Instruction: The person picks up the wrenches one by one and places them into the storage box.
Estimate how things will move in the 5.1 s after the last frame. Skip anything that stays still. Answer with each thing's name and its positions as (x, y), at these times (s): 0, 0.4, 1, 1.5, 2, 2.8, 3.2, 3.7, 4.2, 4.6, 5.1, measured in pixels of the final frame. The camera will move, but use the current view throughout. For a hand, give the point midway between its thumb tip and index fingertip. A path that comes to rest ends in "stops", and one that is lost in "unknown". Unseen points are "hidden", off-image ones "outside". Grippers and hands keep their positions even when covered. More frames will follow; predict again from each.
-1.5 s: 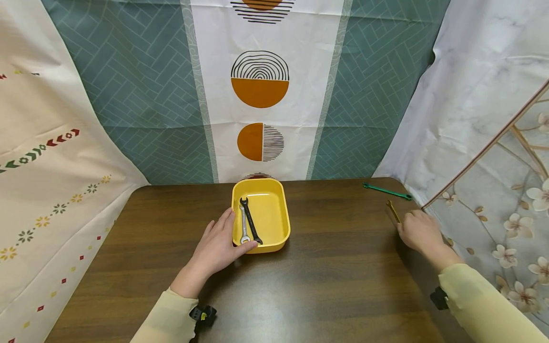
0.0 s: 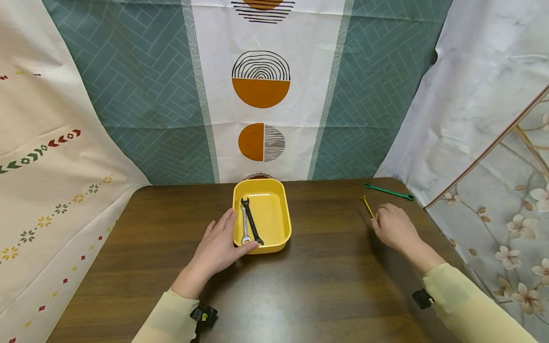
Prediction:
yellow wrench: (372, 215) (365, 214) (351, 214) (342, 215) (331, 215) (304, 211) (296, 207) (283, 207) (272, 207) (264, 208) (256, 212)
right hand: (375, 223) (366, 222) (351, 222) (342, 222) (330, 221) (305, 218) (296, 214) (284, 212) (272, 214) (264, 215) (256, 217)

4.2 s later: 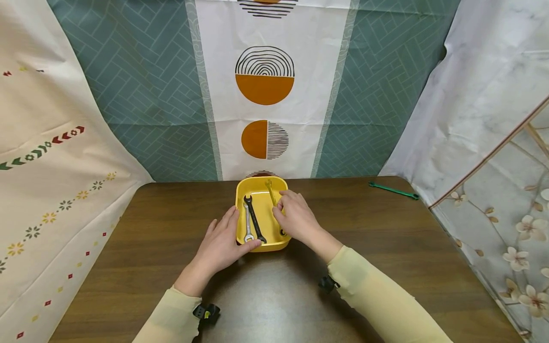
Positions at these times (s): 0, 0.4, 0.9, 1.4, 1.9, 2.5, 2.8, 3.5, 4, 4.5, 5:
yellow wrench: (275, 206) (267, 207) (259, 210) (253, 211) (252, 213) (253, 215) (253, 216) (249, 220) stops
right hand: (275, 212) (267, 213) (259, 216) (255, 216) (254, 218) (254, 223) (254, 222) (252, 216) (253, 208) (254, 203) unknown

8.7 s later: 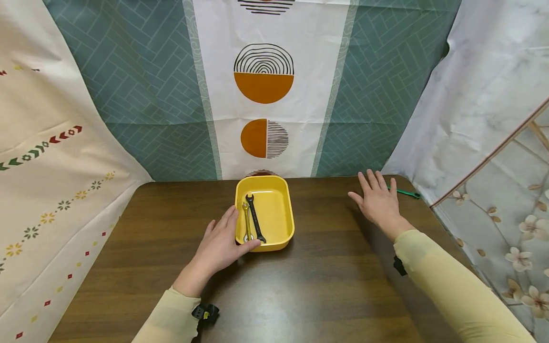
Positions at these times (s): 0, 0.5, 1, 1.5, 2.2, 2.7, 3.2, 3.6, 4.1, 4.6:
green wrench: (398, 191) (398, 191) (398, 191) (398, 191) (398, 191) (393, 188) (393, 188) (392, 189) (389, 191) (384, 194)

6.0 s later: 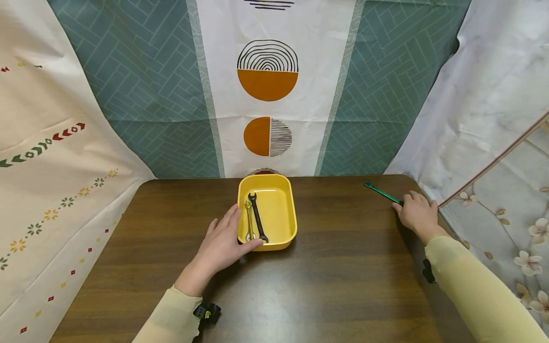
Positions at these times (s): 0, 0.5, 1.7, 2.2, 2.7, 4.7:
green wrench: (389, 196) (387, 197) (389, 204) (390, 206) (388, 207) (352, 205)
right hand: (399, 201) (399, 203) (397, 216) (395, 218) (390, 218) (356, 216)

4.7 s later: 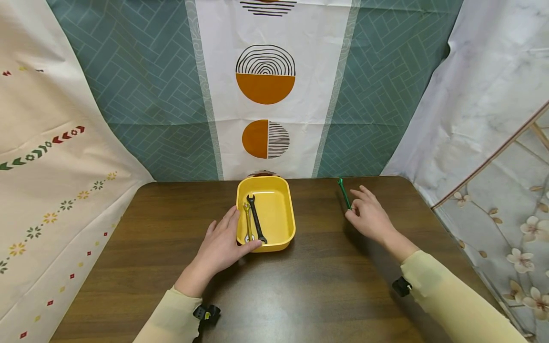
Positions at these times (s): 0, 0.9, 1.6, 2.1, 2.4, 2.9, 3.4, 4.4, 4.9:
green wrench: (349, 206) (326, 208) (306, 210) (294, 211) (287, 212) (276, 213) (268, 214) (262, 218) (259, 221)
right hand: (353, 216) (331, 219) (311, 222) (298, 224) (291, 225) (280, 223) (272, 225) (264, 228) (262, 230)

